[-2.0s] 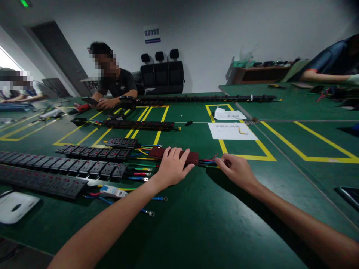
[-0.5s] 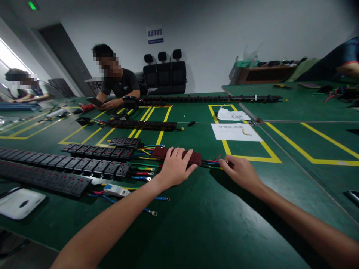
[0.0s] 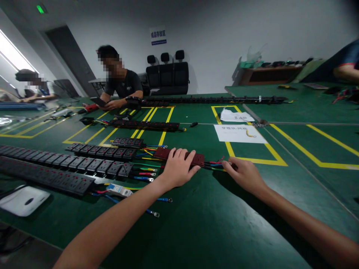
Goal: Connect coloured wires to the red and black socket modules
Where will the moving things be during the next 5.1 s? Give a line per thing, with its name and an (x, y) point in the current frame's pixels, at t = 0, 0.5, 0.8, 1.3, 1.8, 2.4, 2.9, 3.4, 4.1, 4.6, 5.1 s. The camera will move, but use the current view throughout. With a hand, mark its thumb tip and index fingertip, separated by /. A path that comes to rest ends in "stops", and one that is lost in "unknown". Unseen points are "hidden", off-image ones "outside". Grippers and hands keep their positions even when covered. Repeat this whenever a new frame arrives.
left hand: (200, 166)/(195, 152) (200, 166)/(195, 152) (199, 166)/(195, 151) (198, 165)/(194, 151) (197, 164)/(194, 151) (196, 163)/(193, 150) (196, 164)/(194, 150) (195, 163)/(193, 150) (196, 164)/(194, 150) (195, 163)/(194, 150) (196, 160)/(191, 144)
right hand: (222, 162)/(231, 172) (222, 162)/(230, 172) (224, 158)/(231, 170) (224, 162)/(231, 169) (222, 158)/(227, 167) (219, 157)/(225, 163) (221, 156)/(226, 162) (221, 163)/(229, 173) (220, 161)/(230, 171) (222, 161)/(231, 172) (235, 156)/(237, 165)

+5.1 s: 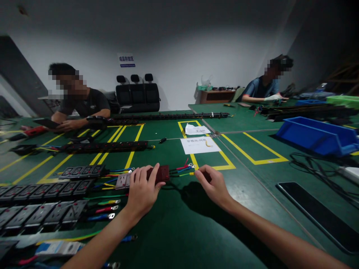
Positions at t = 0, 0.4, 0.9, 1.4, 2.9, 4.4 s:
left hand: (163, 181)/(158, 164) (161, 183)/(156, 162) (163, 181)/(157, 162) (165, 182)/(160, 165) (167, 183)/(162, 166) (169, 186)/(165, 166)
right hand: (195, 171)/(199, 179) (191, 169)/(193, 177) (195, 169)/(195, 171) (194, 165)/(195, 173) (192, 168)/(194, 176) (194, 171)/(192, 172)

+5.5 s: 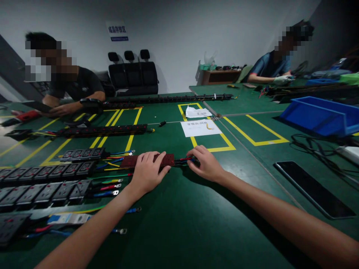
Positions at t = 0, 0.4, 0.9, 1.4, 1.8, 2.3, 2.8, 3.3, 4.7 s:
red socket module with coloured wires: (149, 161) (149, 161) (148, 161) (151, 159) (171, 148) (172, 148) (171, 148) (167, 149) (166, 153)
left hand: (168, 166)/(165, 153) (169, 166)/(165, 153) (168, 166)/(165, 153) (166, 168)/(167, 155) (160, 169)/(169, 164) (158, 171)/(168, 171) (159, 171)/(168, 171) (159, 170)/(167, 171) (161, 164)/(162, 152)
right hand: (189, 161)/(187, 159) (188, 165)/(185, 161) (187, 164)/(183, 162) (188, 159)/(186, 156) (203, 147)/(200, 145) (203, 147)/(200, 144) (202, 147)/(199, 145) (199, 150)/(196, 147) (189, 156)/(184, 151)

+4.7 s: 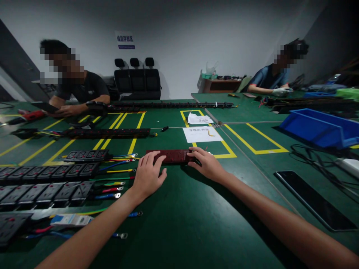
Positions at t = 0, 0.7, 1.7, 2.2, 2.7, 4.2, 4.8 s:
red socket module with coloured wires: (168, 157) (169, 162) (170, 166) (170, 166) (171, 167) (175, 166) (174, 166)
left hand: (164, 167)/(165, 156) (166, 166)/(165, 156) (167, 167)/(167, 163) (167, 167)/(167, 163) (167, 167)/(167, 164) (170, 172)/(169, 167) (171, 174)/(169, 168)
right hand: (191, 161)/(186, 156) (194, 157)/(191, 159) (192, 160)/(193, 158) (188, 166)/(186, 163) (188, 165)/(187, 164) (186, 170)/(190, 167) (185, 171)/(190, 168)

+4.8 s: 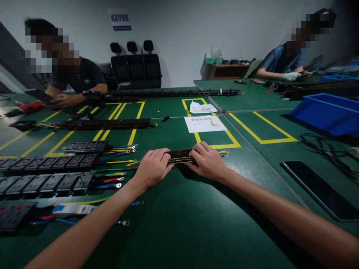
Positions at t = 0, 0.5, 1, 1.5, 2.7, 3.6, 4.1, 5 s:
red socket module with coloured wires: (175, 157) (175, 157) (172, 155) (167, 154) (162, 154) stops
left hand: (172, 164)/(169, 159) (172, 164)/(171, 158) (170, 161)/(171, 147) (158, 156)/(164, 149) (171, 159)/(167, 146) stops
right hand: (186, 161)/(191, 158) (186, 161)/(190, 159) (189, 160)/(186, 155) (192, 153)/(190, 148) (202, 141)/(209, 153) (207, 138)/(209, 148) (205, 140)/(211, 151) (200, 146)/(206, 155)

